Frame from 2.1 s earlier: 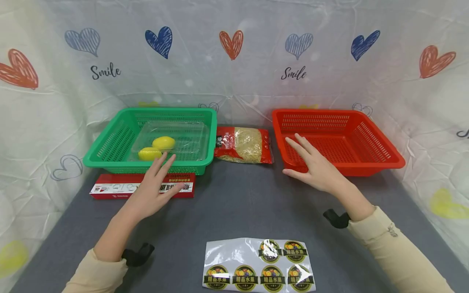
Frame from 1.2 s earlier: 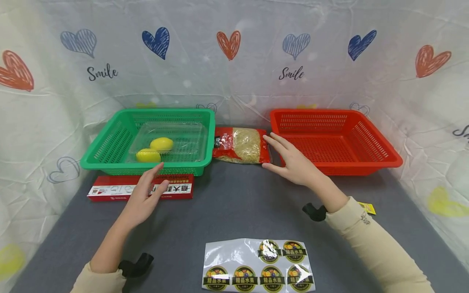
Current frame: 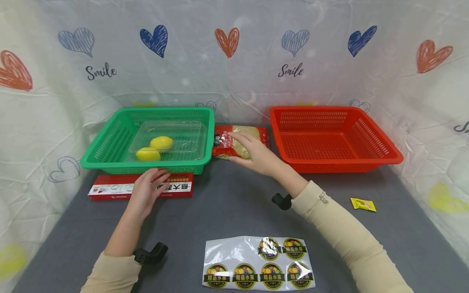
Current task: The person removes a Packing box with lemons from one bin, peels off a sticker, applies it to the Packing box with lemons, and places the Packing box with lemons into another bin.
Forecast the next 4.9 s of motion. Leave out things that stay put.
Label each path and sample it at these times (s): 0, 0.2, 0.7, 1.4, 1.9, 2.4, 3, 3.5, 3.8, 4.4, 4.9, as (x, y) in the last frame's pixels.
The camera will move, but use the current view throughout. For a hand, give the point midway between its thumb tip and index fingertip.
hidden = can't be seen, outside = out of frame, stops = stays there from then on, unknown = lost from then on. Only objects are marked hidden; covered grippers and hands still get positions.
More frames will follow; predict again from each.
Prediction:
clear plastic box with two lemons: (168, 141) (168, 141) (168, 141) (168, 141) (168, 141) (165, 141) (164, 141) (163, 140) (161, 140) (158, 139) (158, 136)
right hand: (227, 147) (220, 146) (204, 146) (189, 144) (185, 140) (180, 142) (183, 139) (182, 137) (180, 139) (176, 139) (178, 136)

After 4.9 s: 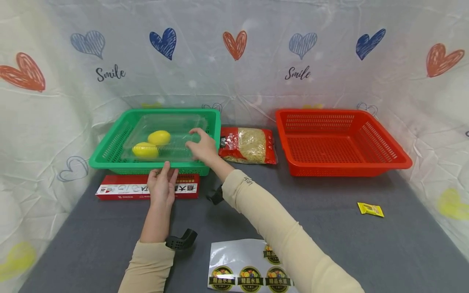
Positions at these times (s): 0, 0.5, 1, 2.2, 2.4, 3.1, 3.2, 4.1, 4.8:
clear plastic box with two lemons: (166, 137) (170, 130) (175, 127) (203, 138) (212, 142) (238, 159) (240, 160) (250, 185) (251, 196)
right hand: (185, 137) (193, 129) (204, 123) (242, 134) (251, 140) (276, 158) (278, 159) (290, 185) (291, 197)

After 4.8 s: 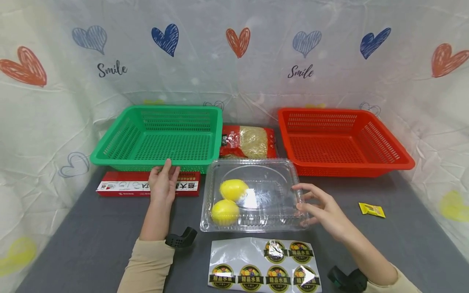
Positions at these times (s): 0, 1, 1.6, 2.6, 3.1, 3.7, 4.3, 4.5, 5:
left hand: (165, 162) (164, 162) (165, 162) (180, 169) (194, 186) (226, 216) (255, 258) (258, 266) (256, 268)
right hand: (293, 197) (287, 194) (287, 195) (299, 200) (302, 222) (287, 239) (274, 245) stops

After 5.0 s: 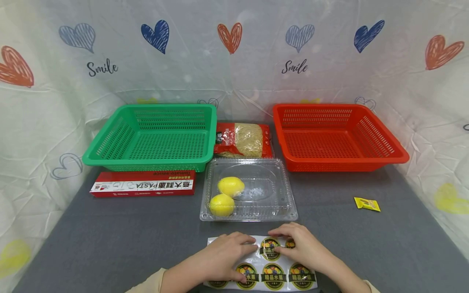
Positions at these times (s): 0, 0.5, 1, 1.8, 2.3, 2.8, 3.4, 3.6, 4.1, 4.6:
round black and gold fruit sticker: (270, 248) (270, 248) (267, 243) (254, 216) (250, 189) (246, 179) stops
left hand: (251, 266) (251, 266) (256, 247) (243, 218) (239, 190) (236, 179) (237, 182) stops
right hand: (268, 243) (271, 243) (268, 237) (264, 221) (258, 194) (254, 182) stops

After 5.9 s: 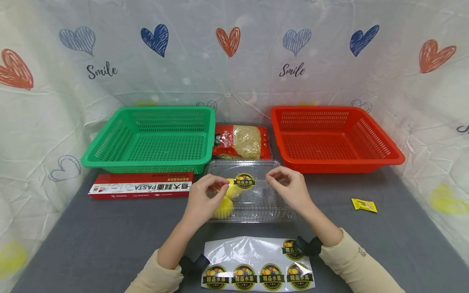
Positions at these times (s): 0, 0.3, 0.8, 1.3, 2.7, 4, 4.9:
clear plastic box with two lemons: (246, 191) (246, 191) (246, 191) (247, 190) (247, 194) (253, 196) (273, 172)
round black and gold fruit sticker: (244, 181) (244, 181) (244, 181) (244, 181) (244, 184) (250, 184) (270, 159)
left hand: (227, 186) (219, 184) (213, 182) (212, 183) (209, 185) (210, 183) (229, 158)
right hand: (266, 178) (278, 175) (303, 170) (316, 170) (342, 161) (346, 160) (346, 160)

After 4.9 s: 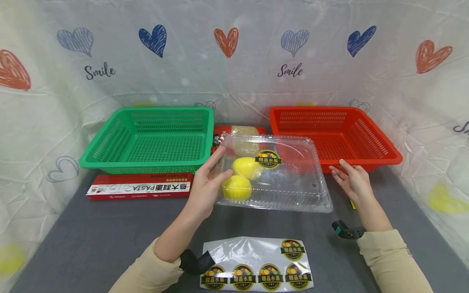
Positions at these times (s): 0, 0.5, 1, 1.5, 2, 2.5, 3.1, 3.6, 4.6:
clear plastic box with two lemons: (271, 172) (283, 157) (294, 147) (307, 137) (318, 130) (324, 129) (320, 135) (319, 137) (316, 139)
round black and gold fruit sticker: (268, 159) (279, 144) (291, 135) (302, 125) (312, 117) (319, 116) (317, 126) (318, 129) (318, 132)
left hand: (227, 158) (240, 143) (254, 132) (265, 125) (276, 117) (286, 119) (289, 126) (290, 127) (299, 131)

